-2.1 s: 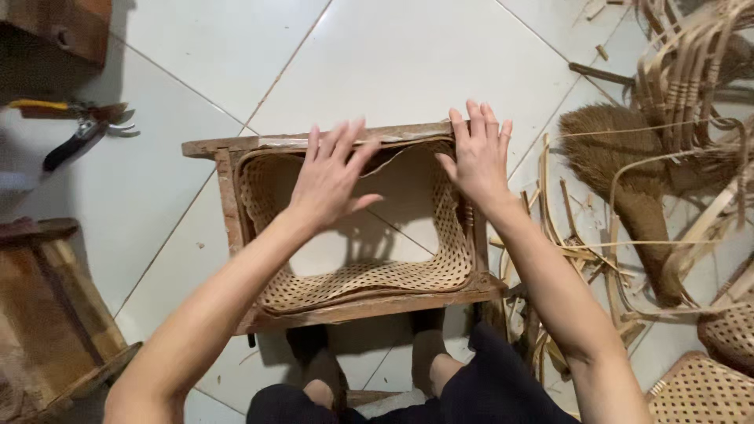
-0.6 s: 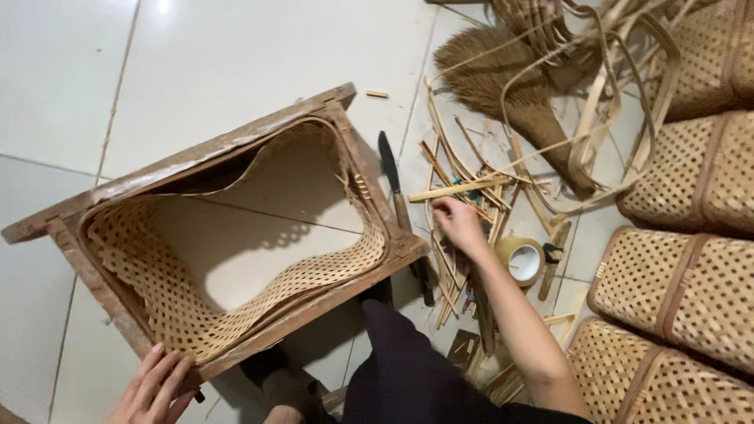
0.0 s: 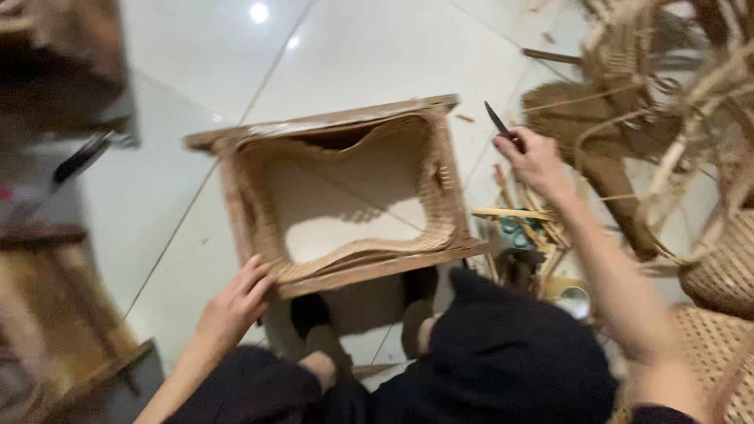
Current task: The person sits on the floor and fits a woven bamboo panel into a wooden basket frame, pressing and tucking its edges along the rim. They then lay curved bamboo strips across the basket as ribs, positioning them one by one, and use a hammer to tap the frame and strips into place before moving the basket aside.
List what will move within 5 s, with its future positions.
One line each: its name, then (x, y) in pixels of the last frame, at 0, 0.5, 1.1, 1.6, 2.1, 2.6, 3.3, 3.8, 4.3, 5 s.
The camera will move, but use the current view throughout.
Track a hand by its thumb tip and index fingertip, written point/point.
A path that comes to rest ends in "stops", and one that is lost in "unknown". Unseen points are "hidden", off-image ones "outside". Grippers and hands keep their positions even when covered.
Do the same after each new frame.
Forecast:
knife with wooden handle: (509, 138) hidden hidden (298, 288) (340, 206) (244, 192) (235, 196) (191, 224) (223, 212) (464, 193)
left hand: (264, 305)/(270, 275) (270, 287)/(279, 266) (271, 286)/(277, 268) (271, 286)/(281, 267) (278, 269)/(236, 233) (275, 258)/(234, 229) (273, 261)/(243, 236) (256, 256)/(256, 247) (272, 262)/(252, 247) (343, 175)/(338, 124)
right hand: (494, 138)/(501, 133) (303, 280)/(301, 264) (300, 280)/(292, 268) (302, 297)/(290, 265) (288, 253)/(279, 244) (266, 247)/(272, 231) (268, 248)/(274, 229) (254, 248)/(259, 241) (260, 235)/(265, 230) (447, 170)/(455, 175)

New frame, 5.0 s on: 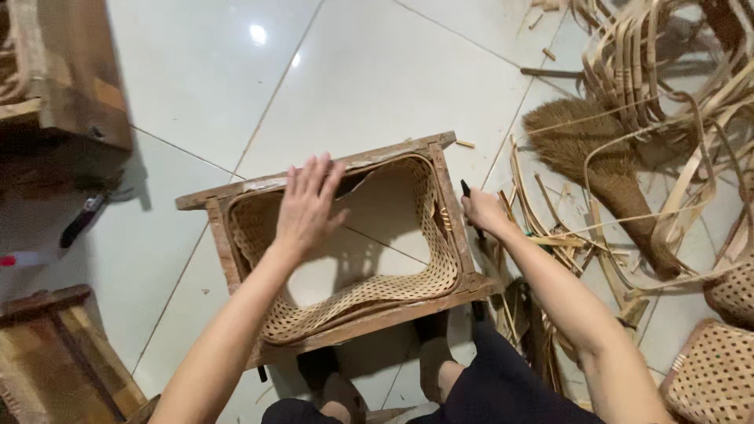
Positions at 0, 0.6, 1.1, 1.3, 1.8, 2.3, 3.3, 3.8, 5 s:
knife with wooden handle: (475, 219) (466, 232) (466, 232) (466, 232) (466, 232) (466, 232) (466, 232) hidden hidden
bent bamboo strip hoop: hidden hidden hidden hidden hidden hidden (520, 199) (663, 39) (399, 287)
woven bamboo panel: (365, 294) (367, 300) (360, 301) (358, 300) (371, 297) (338, 317) (377, 303) stops
left hand: (349, 212)/(338, 163) (351, 193)/(330, 166) (349, 196)/(328, 170) (340, 174)/(329, 165) (376, 354)/(378, 304) (369, 345)/(377, 312) (372, 337)/(372, 293) (381, 268)/(389, 228) (368, 291)/(374, 284)
right hand: (455, 193)/(464, 196) (389, 214)/(383, 205) (329, 206)/(327, 201) (323, 195)/(318, 193) (428, 326)/(456, 297) (355, 308)/(348, 298) (512, 187)/(520, 184) (681, 235)/(652, 227) (376, 161)/(376, 149)

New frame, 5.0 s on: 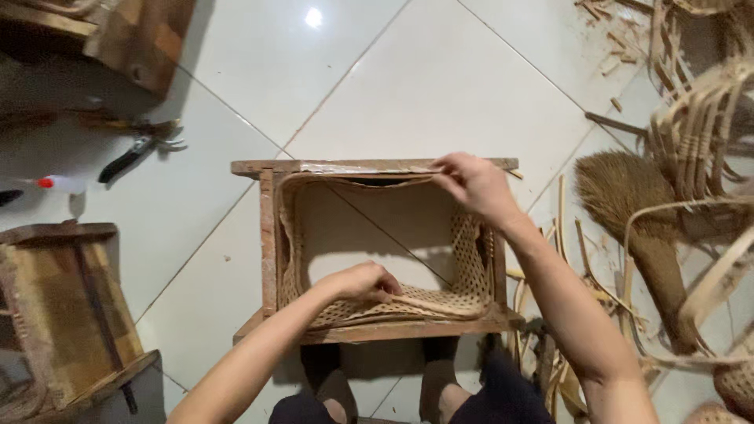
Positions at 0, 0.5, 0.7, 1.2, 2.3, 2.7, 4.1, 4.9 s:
bent bamboo strip hoop: (424, 305) (427, 204) (430, 207) (444, 186) (385, 203) (376, 197) (377, 298) hidden
rectangular bamboo rim hoop: (629, 230) (629, 230) (629, 230) (629, 230) (502, 173) (623, 234) stops
left hand: (388, 300)/(395, 295) (407, 285)/(410, 270) (477, 273)/(474, 235) (416, 241)/(428, 217) (365, 216)/(366, 222) (372, 199)/(370, 205) (347, 313)/(370, 311) (377, 200)/(376, 195)
right hand: (435, 176)/(436, 165) (465, 217)/(471, 213) (473, 227)/(472, 212) (486, 208)/(473, 190) (456, 273)/(448, 237) (401, 291)/(397, 288) (397, 310)/(384, 312) (396, 216)/(392, 215)

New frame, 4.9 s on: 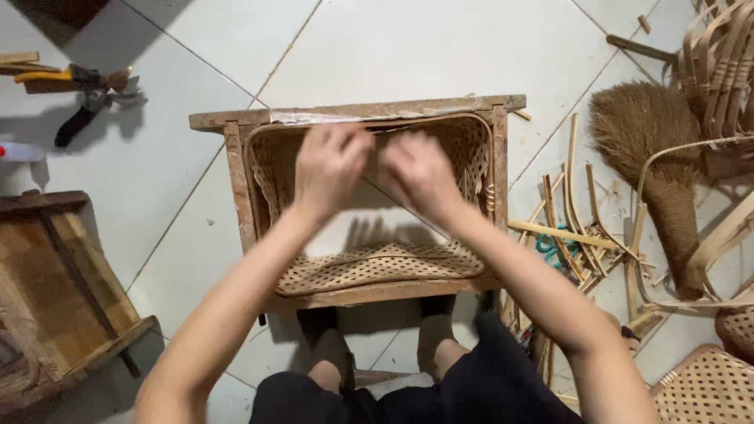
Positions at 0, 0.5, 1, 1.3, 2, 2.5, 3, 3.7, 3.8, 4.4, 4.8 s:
rectangular bamboo rim hoop: (644, 177) (644, 177) (644, 177) (644, 177) (644, 177) (644, 177) (644, 177) (644, 177) (644, 177) (644, 177) (680, 254)
left hand: (364, 146)/(362, 140) (371, 291)/(370, 277) (368, 285)/(373, 271) (369, 279)/(371, 265) (372, 299)/(373, 272) (264, 129)/(267, 114) (261, 133)/(270, 116) (261, 129)/(266, 120) (260, 129)/(265, 119) (279, 192)/(277, 168) (370, 291)/(384, 276)
right hand: (386, 163)/(382, 162) (392, 291)/(382, 277) (390, 282)/(385, 265) (401, 279)/(382, 263) (392, 294)/(388, 272) (387, 121)/(376, 117) (390, 118)/(379, 113) (391, 117)/(382, 113) (391, 116)/(382, 111) (566, 216)/(570, 206) (658, 252)/(660, 245)

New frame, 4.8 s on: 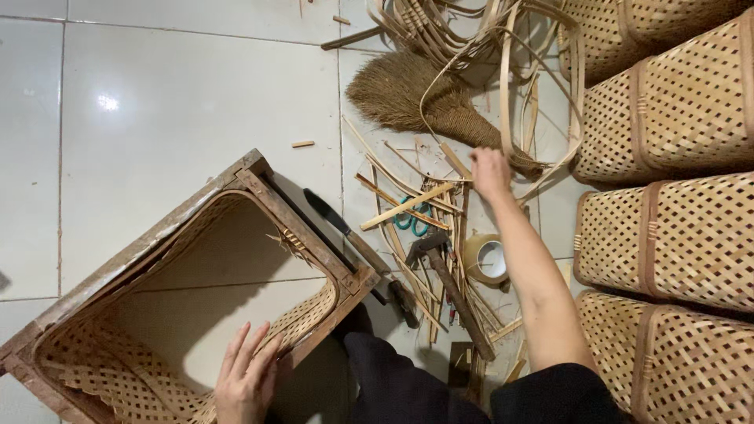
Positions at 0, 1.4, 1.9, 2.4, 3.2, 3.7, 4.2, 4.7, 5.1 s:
rectangular bamboo rim hoop: (495, 141) (162, 162) (153, 170) (155, 181) (146, 161) (147, 172) (149, 181) (156, 193) (155, 188)
left hand: (276, 358)/(275, 337) (128, 398)/(94, 377) (190, 396)/(174, 396) (224, 400)/(186, 392) (226, 411)/(194, 408) (226, 415)/(196, 413) (225, 420)/(195, 415) (225, 419)/(194, 417) (229, 407)/(194, 409)
right hand: (472, 154)/(470, 148) (306, 315)/(262, 321) (281, 325)/(250, 329) (268, 324)/(254, 327) (246, 154)/(258, 150) (253, 166)/(261, 156) (279, 208)/(286, 178) (349, 277)/(330, 269) (353, 272)/(333, 264)

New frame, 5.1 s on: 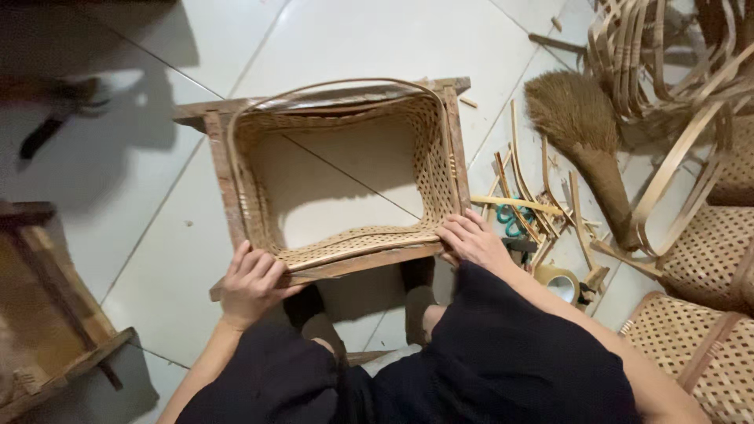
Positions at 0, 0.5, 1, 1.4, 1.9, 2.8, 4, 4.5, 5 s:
rectangular bamboo rim hoop: (342, 81) (340, 77) (340, 74) (343, 74) (334, 82) (336, 83) (335, 108) (344, 144) (336, 138)
left hand: (302, 283)/(279, 267) (309, 276)/(286, 258) (309, 274)/(289, 255) (307, 269)/(286, 250) (313, 277)/(292, 254) (313, 283)/(293, 263) (311, 289)/(284, 272) (253, 183)/(229, 169) (344, 150)/(351, 130)
right hand: (451, 243)/(440, 227) (447, 247)/(444, 226) (383, 237)/(380, 230) (439, 238)/(439, 219) (439, 230)/(444, 223) (256, 185)/(258, 172) (343, 101)/(330, 100) (351, 141)/(343, 140) (297, 226)/(282, 199)

